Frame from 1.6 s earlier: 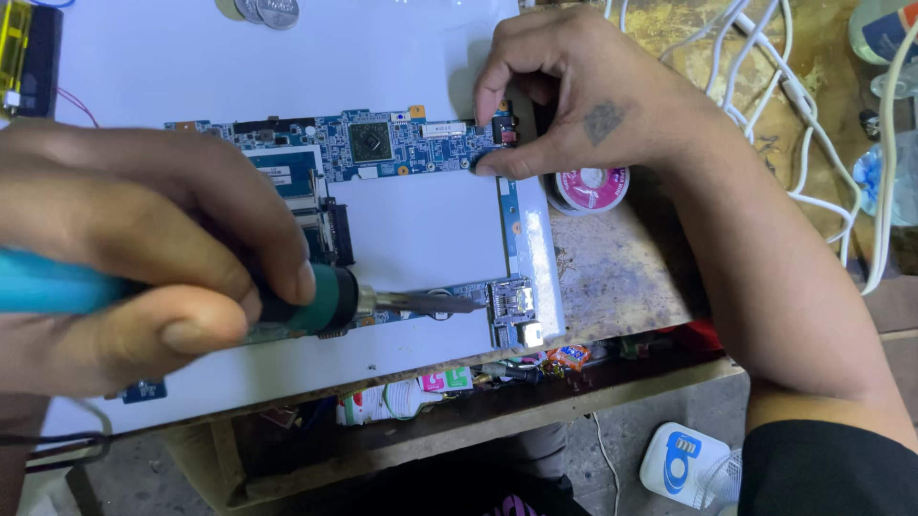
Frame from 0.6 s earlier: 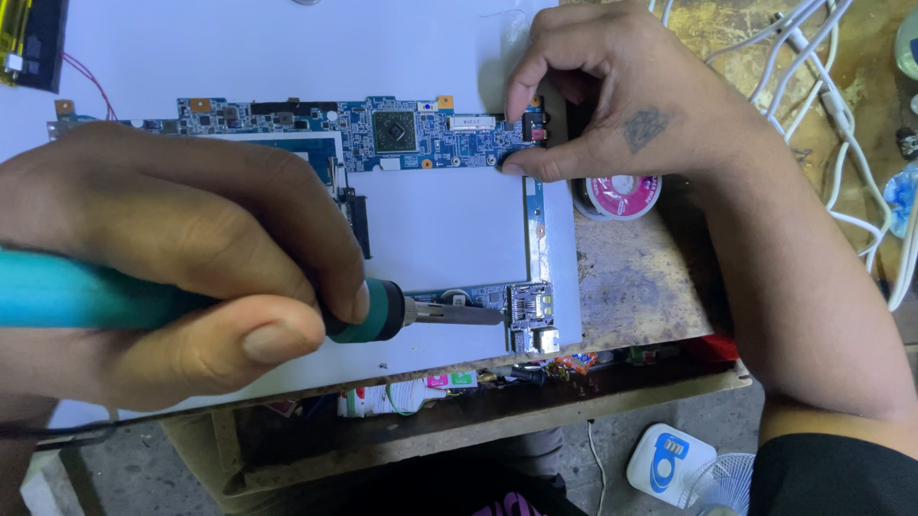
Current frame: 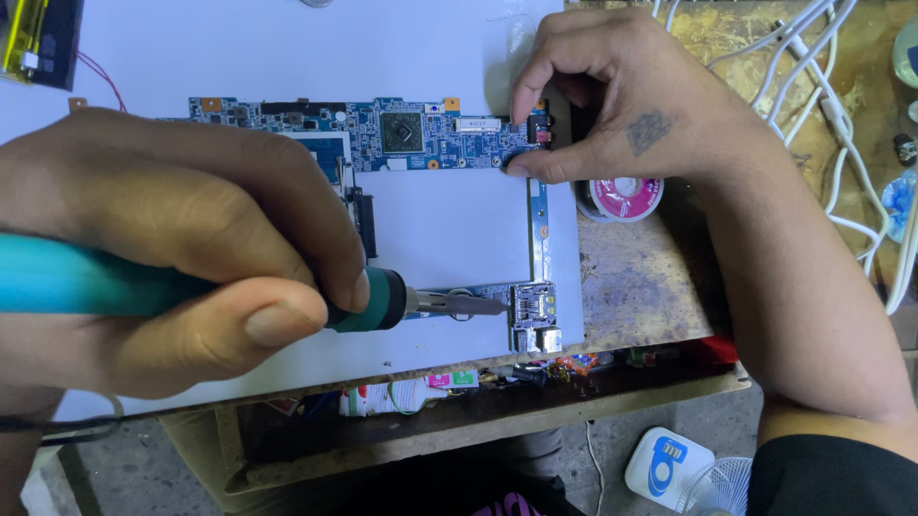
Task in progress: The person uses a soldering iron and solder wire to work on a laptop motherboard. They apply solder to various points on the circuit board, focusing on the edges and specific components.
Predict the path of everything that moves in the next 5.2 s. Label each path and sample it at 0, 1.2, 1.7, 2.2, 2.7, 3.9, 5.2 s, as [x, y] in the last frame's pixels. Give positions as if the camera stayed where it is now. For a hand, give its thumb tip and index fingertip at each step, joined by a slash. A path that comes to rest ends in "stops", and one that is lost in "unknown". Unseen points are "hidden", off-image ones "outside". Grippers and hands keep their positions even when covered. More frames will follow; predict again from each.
teal soldering iron: [359, 304] [288, 253] [286, 242] [267, 264] [327, 279] [354, 282] [355, 282]
thin piece of solder wire: hidden [510, 47] [536, 59] [529, 234] [520, 260] stops
left hand: [310, 328]/[283, 328] [203, 175]/[208, 225] [160, 153]/[182, 218] [78, 182]/[148, 244] [237, 238]/[238, 271] [312, 249]/[270, 288] [308, 241]/[272, 285]
right hand: [525, 176]/[522, 121] [533, 74]/[558, 25] [553, 78]/[565, 46] [566, 222]/[544, 213] [543, 259]/[520, 252] [540, 268]/[520, 265] [545, 269]/[523, 266]

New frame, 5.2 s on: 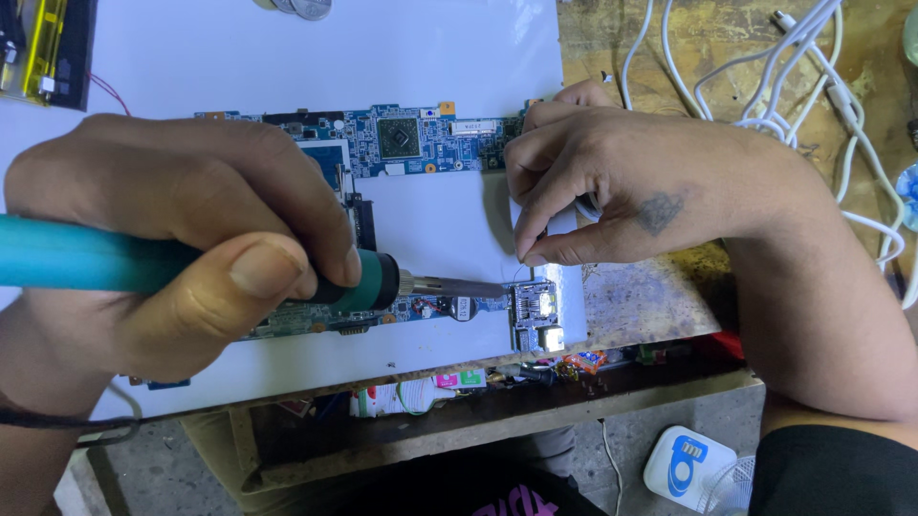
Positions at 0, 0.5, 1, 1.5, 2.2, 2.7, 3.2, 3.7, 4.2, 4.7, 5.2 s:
thin piece of solder wire: [521, 267] [524, 255] hidden hidden [493, 99] stops
left hand: [299, 249]/[267, 291] [294, 253]/[270, 289] [309, 261]/[275, 296] [306, 257]/[278, 292] [321, 267]/[290, 301] [317, 260]/[283, 293] [309, 250]/[291, 276] [306, 253]/[283, 284] [309, 258]/[286, 291] [307, 257]/[280, 291] [314, 263]/[275, 304]
right hand: [545, 272]/[524, 269] [554, 256]/[530, 245] [551, 70]/[547, 59] [577, 54]/[572, 26] [535, 91]/[531, 27] [538, 94]/[531, 34] [538, 95]/[532, 37] [529, 94]/[527, 35] [528, 95]/[527, 34] [528, 93]/[524, 36] [526, 97]/[520, 46]

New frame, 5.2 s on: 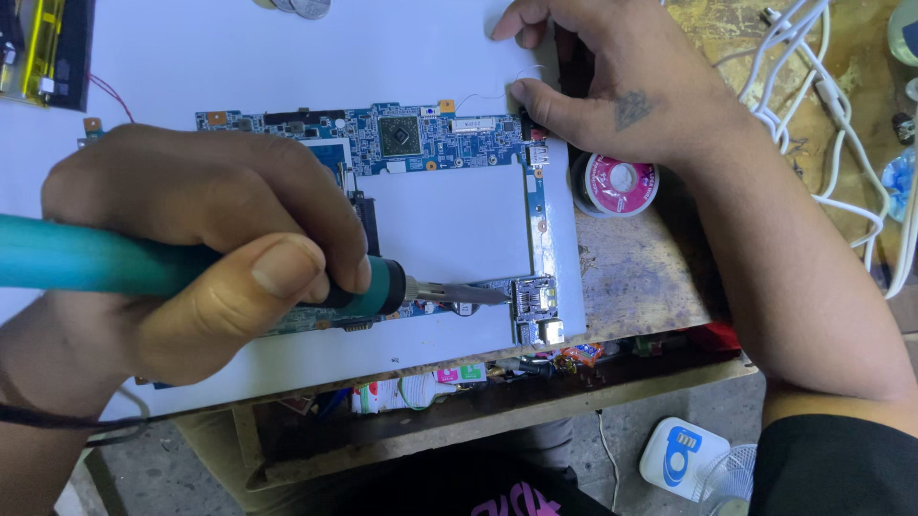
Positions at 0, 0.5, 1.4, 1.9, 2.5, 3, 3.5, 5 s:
teal soldering iron: [356, 291] [355, 302] [355, 305] [356, 303] [356, 297] [354, 289] [348, 298] [334, 281]
left hand: [320, 253]/[279, 296] [300, 269]/[281, 305] [272, 298]/[282, 303] [292, 293]/[296, 303] [293, 282]/[297, 303] [288, 281]/[290, 292] [291, 337]/[313, 241] [276, 264]/[294, 246]
right hand: [520, 93]/[513, 42] [518, 96]/[511, 38] [504, 76]/[526, 86] [509, 82]/[523, 72] [514, 82]/[524, 50] [516, 84]/[532, 44] [518, 87]/[529, 35] [518, 84]/[523, 29]

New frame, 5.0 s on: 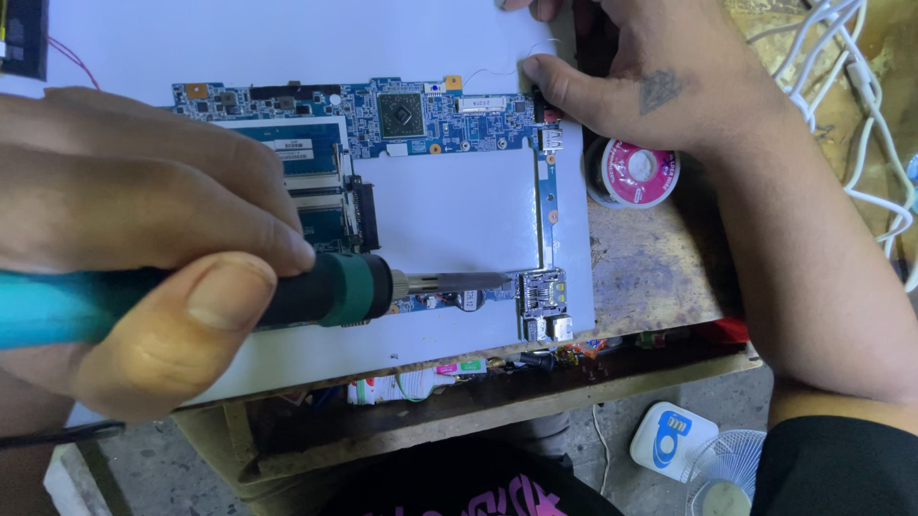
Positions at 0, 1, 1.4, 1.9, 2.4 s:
teal soldering iron: [333, 290] [355, 292] [352, 292] stops
left hand: [270, 272]/[290, 250] [308, 275]/[301, 269] [301, 275]/[299, 268] [306, 277]/[301, 269] [300, 291]/[303, 267]

